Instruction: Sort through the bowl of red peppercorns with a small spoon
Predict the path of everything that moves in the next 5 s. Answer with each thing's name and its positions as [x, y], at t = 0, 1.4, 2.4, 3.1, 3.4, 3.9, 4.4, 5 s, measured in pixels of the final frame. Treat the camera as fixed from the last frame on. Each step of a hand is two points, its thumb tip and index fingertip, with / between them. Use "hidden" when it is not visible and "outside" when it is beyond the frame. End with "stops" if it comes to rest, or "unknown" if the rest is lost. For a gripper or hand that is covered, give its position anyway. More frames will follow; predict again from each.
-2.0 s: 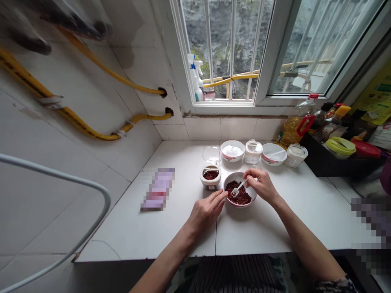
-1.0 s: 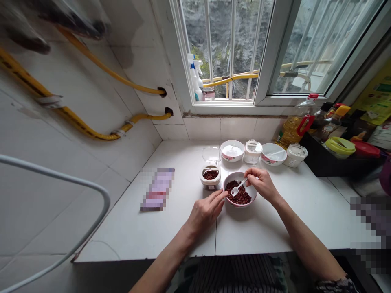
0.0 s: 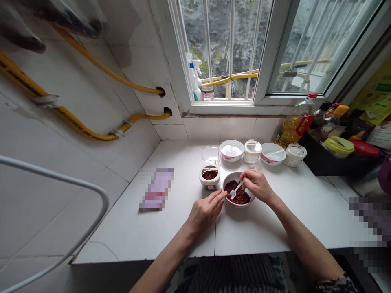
small white plastic spoon: [237, 189] [238, 189] [236, 182] [229, 169] [245, 177] [243, 177] [238, 181] [237, 183]
right hand: [245, 180]/[241, 184] [246, 180]/[243, 183] [246, 172]/[244, 174] [238, 167]/[234, 170] [249, 169]/[246, 174] [247, 172]/[242, 175] stops

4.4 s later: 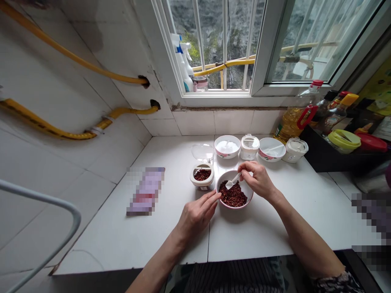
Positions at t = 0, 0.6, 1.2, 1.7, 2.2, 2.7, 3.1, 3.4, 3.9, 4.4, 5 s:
small white plastic spoon: [233, 181] [233, 183] [231, 184] [231, 183] [231, 182] [211, 171] [234, 175] [230, 181] [232, 181] [226, 174] [225, 171]
right hand: [243, 171]/[238, 175] [243, 172]/[238, 175] [242, 172]/[237, 175] [240, 173]/[236, 176] [241, 172]/[237, 174] [225, 172]/[217, 174] [243, 168]/[237, 171] [237, 174]/[232, 178] [243, 172]/[238, 173] [237, 167]/[235, 169] [238, 168]/[232, 169]

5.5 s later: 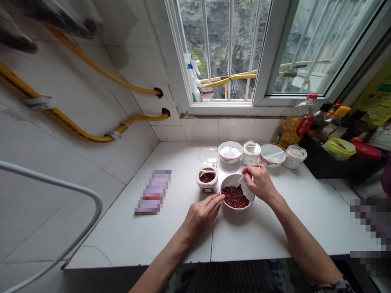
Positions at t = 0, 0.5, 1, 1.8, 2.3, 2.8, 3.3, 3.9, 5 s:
small white plastic spoon: [239, 179] [235, 182] [234, 185] [233, 183] [217, 175] [237, 183] [235, 183] [234, 185] [226, 172]
right hand: [246, 173]/[241, 177] [245, 174]/[240, 178] [243, 176]/[239, 180] [243, 175]/[239, 176] [229, 176]/[223, 179] [243, 176]/[239, 179] [243, 176]/[238, 180] [244, 176]/[239, 180] [238, 168]/[236, 169]

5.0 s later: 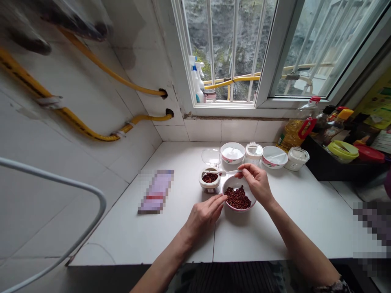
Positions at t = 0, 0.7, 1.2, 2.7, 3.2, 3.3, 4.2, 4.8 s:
small white plastic spoon: [229, 173] [240, 181] [236, 184] [237, 184] [237, 185] [236, 185] [237, 184] [222, 174]
right hand: [241, 169]/[238, 170] [247, 174]/[243, 177] [247, 176]/[242, 179] [247, 176]/[243, 178] [247, 177]/[242, 179] [247, 177]/[242, 179] [248, 176]/[244, 178] [233, 176]/[227, 178]

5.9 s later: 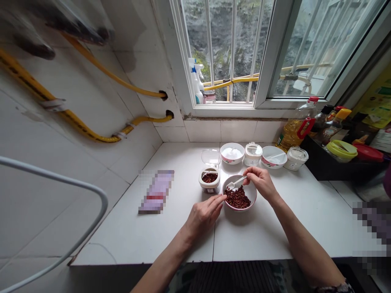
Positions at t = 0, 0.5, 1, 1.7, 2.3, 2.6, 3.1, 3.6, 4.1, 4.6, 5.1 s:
small white plastic spoon: [236, 182] [232, 176] [222, 173] [236, 184] [236, 184] [238, 184] [238, 183] [233, 175] [235, 172] [237, 183] [237, 183]
right hand: [247, 175]/[243, 176] [244, 169]/[242, 171] [235, 175]/[227, 176] [244, 177]/[239, 180] [246, 177]/[241, 180] [247, 177]/[242, 180] [248, 177]/[243, 179] [245, 168]/[242, 170] [246, 170]/[241, 171] [244, 178]/[239, 181] [247, 177]/[243, 179]

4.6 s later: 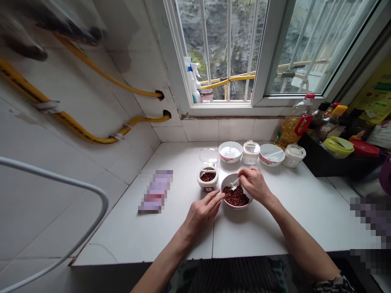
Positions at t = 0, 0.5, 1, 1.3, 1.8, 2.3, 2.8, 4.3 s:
small white plastic spoon: [235, 181] [235, 182] [233, 183] [235, 182] [235, 183] [234, 183] [217, 171] [234, 174]
right hand: [242, 176]/[237, 179] [245, 175]/[241, 177] [241, 177]/[237, 180] [245, 174]/[241, 176] [243, 174]/[240, 177] [243, 173]/[241, 176] [229, 173]/[224, 175] [244, 168]/[242, 169]

